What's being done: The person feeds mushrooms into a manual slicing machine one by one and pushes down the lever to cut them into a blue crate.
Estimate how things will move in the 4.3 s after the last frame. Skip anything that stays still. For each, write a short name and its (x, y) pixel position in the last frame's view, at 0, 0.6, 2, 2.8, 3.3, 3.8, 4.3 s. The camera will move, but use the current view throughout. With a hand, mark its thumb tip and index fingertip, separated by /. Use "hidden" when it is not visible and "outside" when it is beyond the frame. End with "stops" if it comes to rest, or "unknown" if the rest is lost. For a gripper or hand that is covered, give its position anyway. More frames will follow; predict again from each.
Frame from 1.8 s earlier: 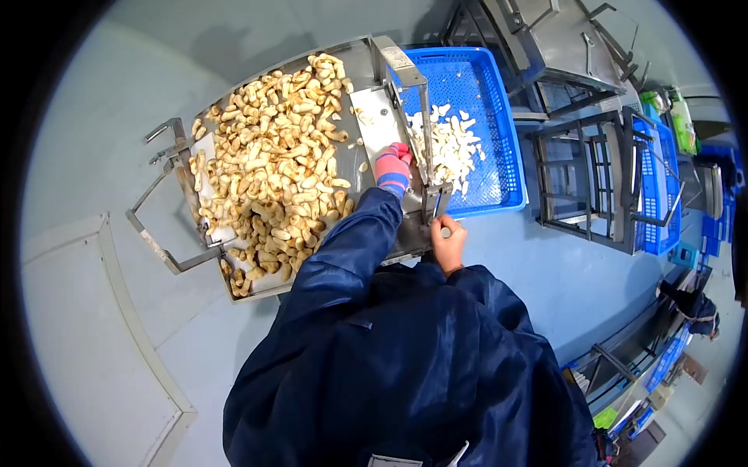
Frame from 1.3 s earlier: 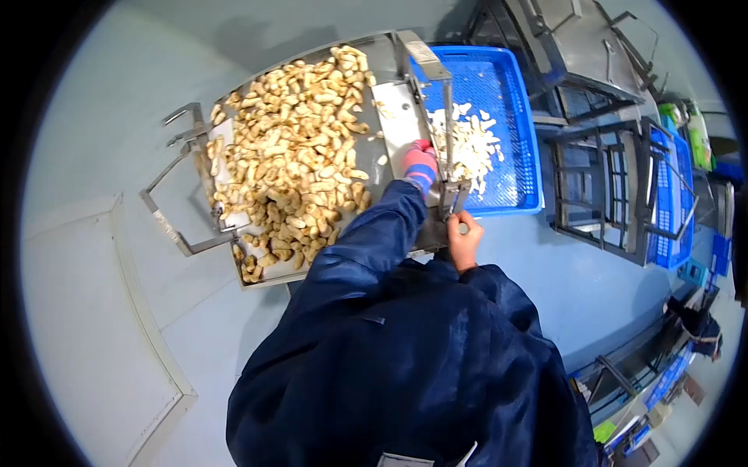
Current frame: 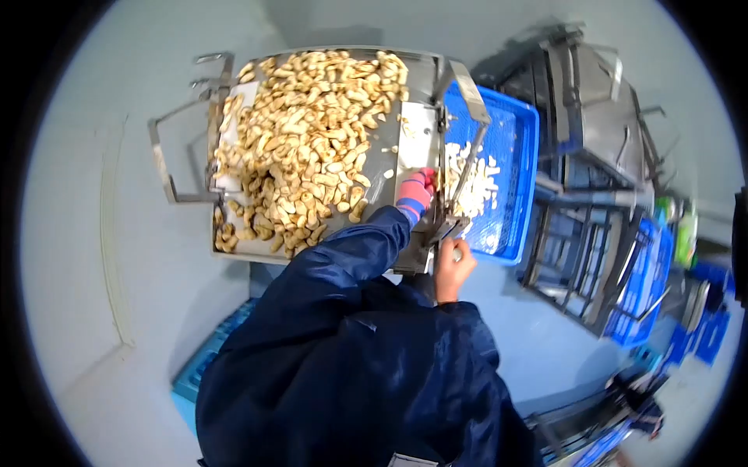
tan mushroom: hidden hidden (424, 160) (433, 183) (435, 179) hidden hidden
left hand: (429, 188)/(430, 174) (430, 183)/(434, 173) (426, 165)/(426, 154) (428, 191)/(429, 177) (430, 180)/(436, 169) stops

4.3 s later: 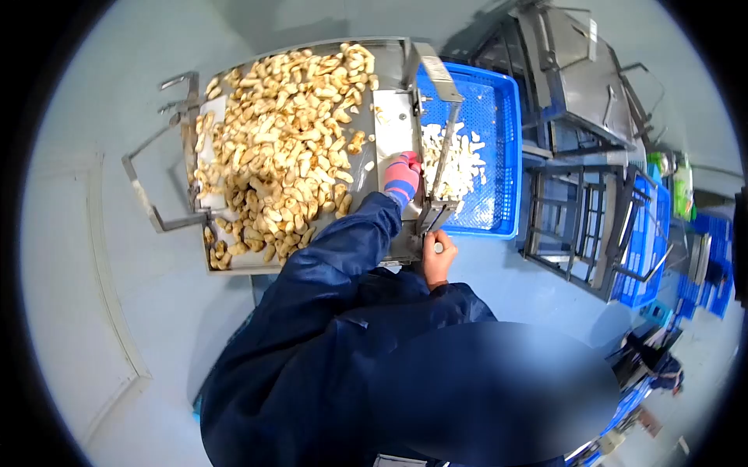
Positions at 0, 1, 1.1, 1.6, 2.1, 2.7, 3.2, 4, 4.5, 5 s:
tan mushroom: (356, 141) (422, 156) (420, 159) (416, 161) (417, 162) (417, 163) (417, 164) hidden hidden hidden
left hand: (415, 163)/(414, 156) (414, 160)/(410, 147) (411, 165)/(408, 150) (414, 172)/(410, 157) (412, 168)/(412, 154) (414, 166)/(415, 152) (413, 169)/(414, 156) (359, 157)/(359, 147) (414, 157)/(410, 149) (413, 157)/(416, 152)

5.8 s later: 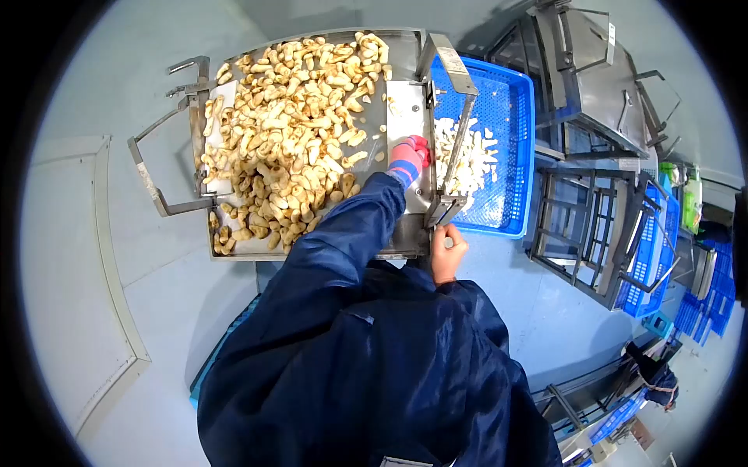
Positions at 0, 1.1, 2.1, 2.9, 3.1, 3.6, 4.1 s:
tan mushroom: hidden hidden hidden hidden hidden (403, 140) (430, 159)
left hand: (423, 151)/(426, 144) (423, 153)/(422, 147) (425, 160)/(425, 152) (429, 151)/(428, 149) (435, 146)/(430, 141) (407, 142)/(408, 132) (427, 163)/(422, 158)

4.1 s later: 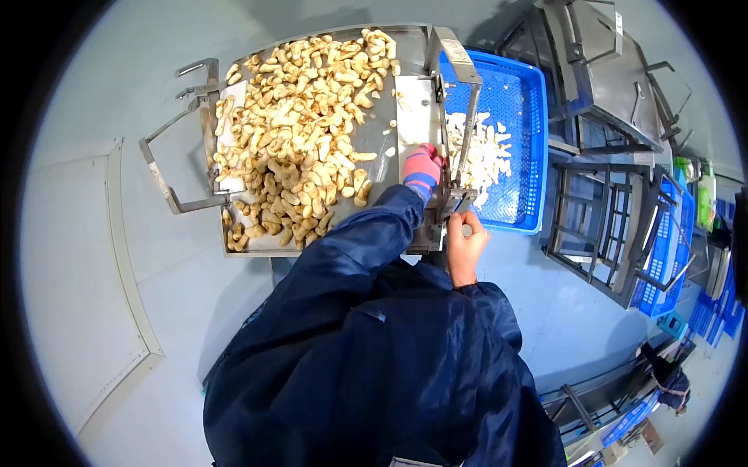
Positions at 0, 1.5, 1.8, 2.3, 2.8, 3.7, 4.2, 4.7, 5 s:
tan mushroom: hidden hidden hidden (408, 142) (432, 157) (441, 150) (441, 152) (441, 153) hidden
left hand: (438, 157)/(433, 152) (439, 155)/(438, 142) (437, 152)/(437, 143) (404, 136)/(399, 123) (428, 162)/(433, 152) (439, 163)/(435, 145) stops

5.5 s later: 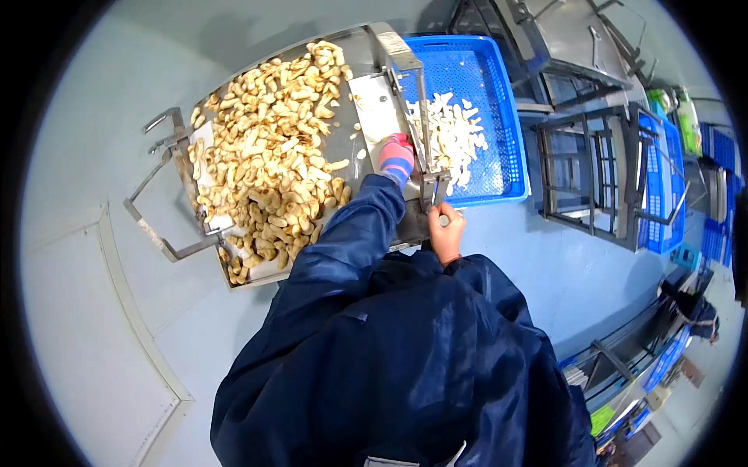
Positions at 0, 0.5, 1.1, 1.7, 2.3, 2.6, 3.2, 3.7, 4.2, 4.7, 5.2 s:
metal slicer lever with handle: (435, 186) (434, 185) (434, 184) (436, 185) (424, 168) (441, 168) (424, 180) (435, 186) stops
tan mushroom: hidden (288, 132) (402, 140) (408, 144) hidden hidden hidden hidden hidden hidden hidden
tan mushroom: hidden hidden hidden hidden hidden hidden hidden (345, 202) (384, 153) (408, 147) (408, 141)
left hand: (404, 145)/(404, 138) (292, 147)/(290, 143) (400, 139)/(393, 135) (405, 152)/(400, 136) (406, 152)/(402, 139) (404, 149)/(398, 136) (371, 139)/(367, 124) (353, 238)/(347, 215) (387, 159)/(380, 141) (405, 151)/(400, 138) (407, 151)/(402, 134)

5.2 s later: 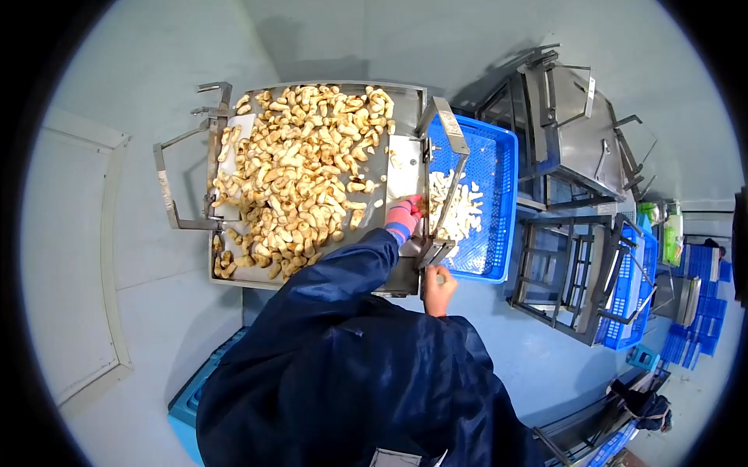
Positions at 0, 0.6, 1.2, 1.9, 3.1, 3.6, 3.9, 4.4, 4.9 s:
tan mushroom: hidden hidden hidden (378, 173) (415, 202) (421, 201) (419, 201) hidden hidden
left hand: (419, 214)/(419, 198) (423, 210)/(425, 196) (423, 208)/(421, 199) (380, 182)/(380, 167) (412, 206)/(414, 192) (418, 207)/(421, 194) (420, 206)/(422, 193) (415, 204)/(418, 194) (365, 194)/(362, 184)

